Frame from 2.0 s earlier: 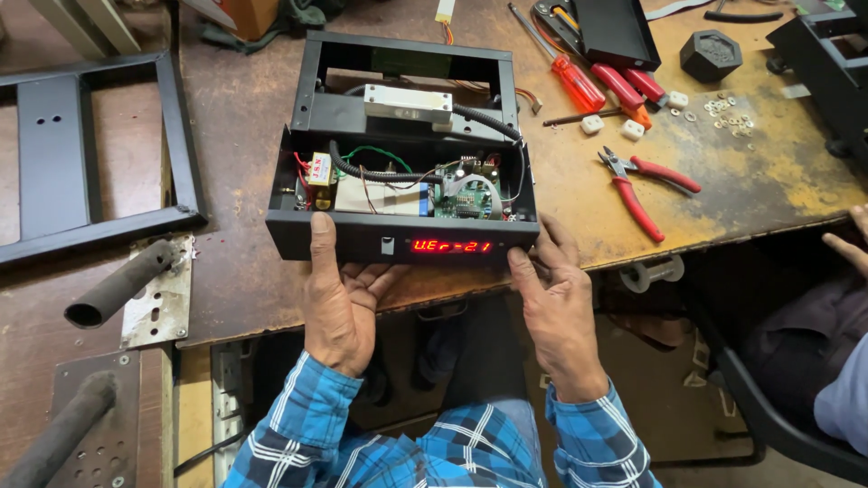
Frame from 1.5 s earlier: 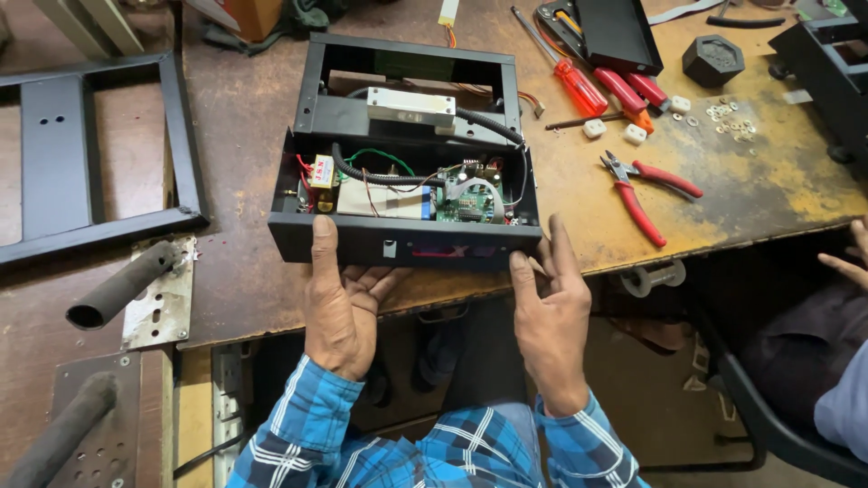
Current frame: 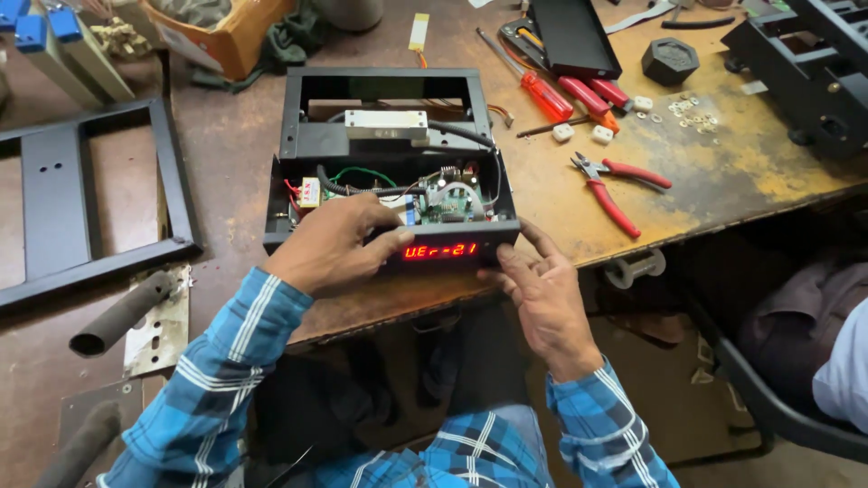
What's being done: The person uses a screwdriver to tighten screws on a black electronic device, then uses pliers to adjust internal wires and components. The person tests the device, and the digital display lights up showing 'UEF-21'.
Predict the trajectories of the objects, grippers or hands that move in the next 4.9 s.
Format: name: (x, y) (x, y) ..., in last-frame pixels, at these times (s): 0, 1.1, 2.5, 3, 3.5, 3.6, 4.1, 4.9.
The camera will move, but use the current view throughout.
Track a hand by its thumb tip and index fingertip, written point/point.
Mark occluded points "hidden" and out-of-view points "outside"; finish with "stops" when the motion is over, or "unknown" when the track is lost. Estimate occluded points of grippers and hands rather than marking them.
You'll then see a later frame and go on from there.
open black electronic scale with red display: (389, 174) (374, 170) (376, 163) (359, 165) (366, 168) (365, 165) (358, 159) (359, 155)
left hand: (407, 239)/(398, 229) (436, 243)/(411, 236) (401, 242)/(388, 229) (421, 242)/(396, 232) (425, 241)/(398, 233) (424, 240)/(398, 232) (396, 242)/(390, 226) (400, 239)/(394, 223)
right hand: (505, 248)/(508, 218) (447, 284)/(465, 236) (463, 263)/(479, 224) (460, 262)/(496, 228) (454, 269)/(474, 225) (456, 271)/(474, 226) (451, 276)/(471, 236) (434, 274)/(451, 234)

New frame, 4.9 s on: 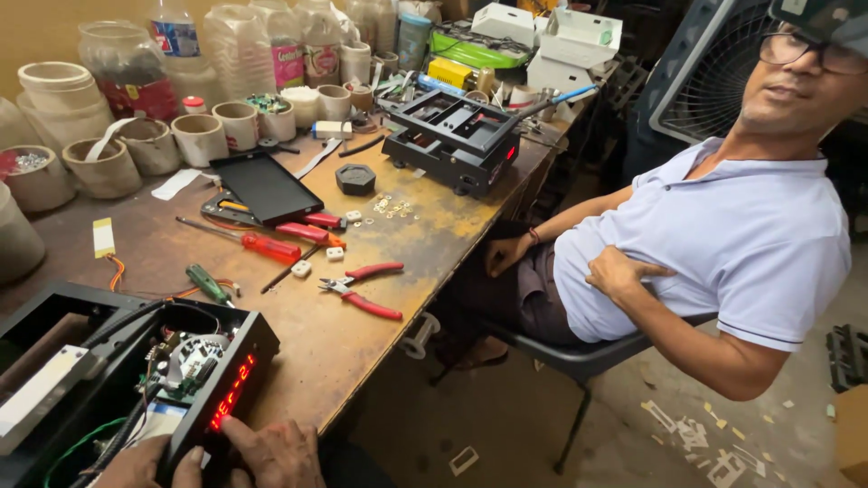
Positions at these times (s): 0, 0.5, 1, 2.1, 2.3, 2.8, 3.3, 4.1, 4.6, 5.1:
open black electronic scale with red display: (98, 400) (78, 429) (59, 417) (64, 421) (66, 420) (69, 415) (67, 422) (67, 457) (78, 447) (72, 445)
left hand: (199, 455)/(186, 441) (193, 464)/(169, 467) (188, 447)/(166, 448) (216, 431)/(164, 450) (217, 430)/(162, 452) (222, 428)/(173, 417) (205, 456)/(187, 439) (140, 447)/(133, 428) (141, 441)/(142, 423) (136, 435)/(125, 422)
right hand: (237, 474)/(230, 424) (234, 486)/(224, 431) outside/(229, 481) outside/(230, 487) outside/(230, 486) outside/(227, 487) outside (310, 452)/(295, 437) (314, 445)/(299, 430) (313, 473)/(299, 459)

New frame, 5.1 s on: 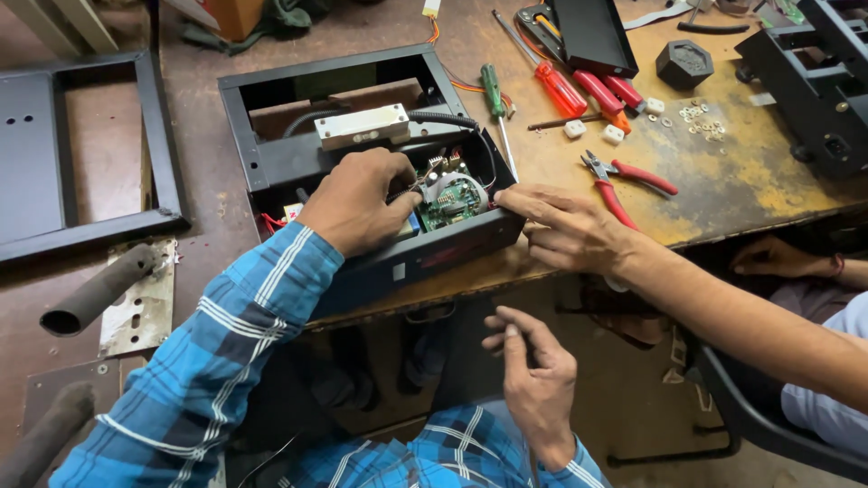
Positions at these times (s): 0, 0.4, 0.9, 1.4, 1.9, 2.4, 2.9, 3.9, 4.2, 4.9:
left hand: (415, 200)/(409, 183) (401, 174)/(399, 169) (402, 179)/(398, 173) (468, 190)/(431, 222) (509, 194)/(462, 231) (510, 195)/(454, 234) (411, 152)/(392, 186) (424, 262)/(416, 244) (426, 280)/(411, 251) (426, 277)/(412, 259)
right hand: (507, 330)/(500, 309) (471, 352)/(461, 336) (427, 417)/(436, 413) (431, 414)/(437, 409) (430, 411)/(423, 398) (430, 411)/(426, 398) (542, 223)/(514, 203) (435, 412)/(428, 394) (434, 412)/(424, 396) (490, 340)/(482, 321)

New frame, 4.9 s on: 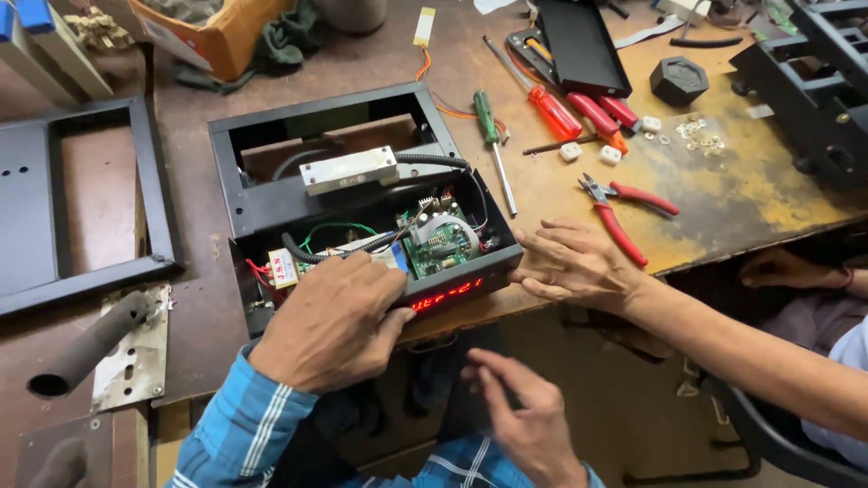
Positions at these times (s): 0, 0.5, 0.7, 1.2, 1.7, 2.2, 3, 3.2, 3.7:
open black electronic scale with red display: (361, 210) (360, 220) (358, 220) (351, 220) (346, 221) (352, 219) (370, 212) (354, 209) (359, 220)
left hand: (406, 318)/(390, 300) (387, 332)/(369, 310) (387, 318)/(370, 302) (433, 272)/(439, 255) (411, 283)/(418, 268) (401, 254)/(409, 236) (408, 220)/(405, 212) (384, 235)/(381, 224) (371, 304)/(348, 295)
right hand: (482, 375)/(473, 354) (549, 299)/(542, 278) (522, 277)/(521, 252) (494, 286)/(491, 257) (488, 249)/(479, 222) (468, 243)/(468, 232) (464, 246)/(475, 240) (453, 238)/(456, 222) (452, 320)/(457, 285)

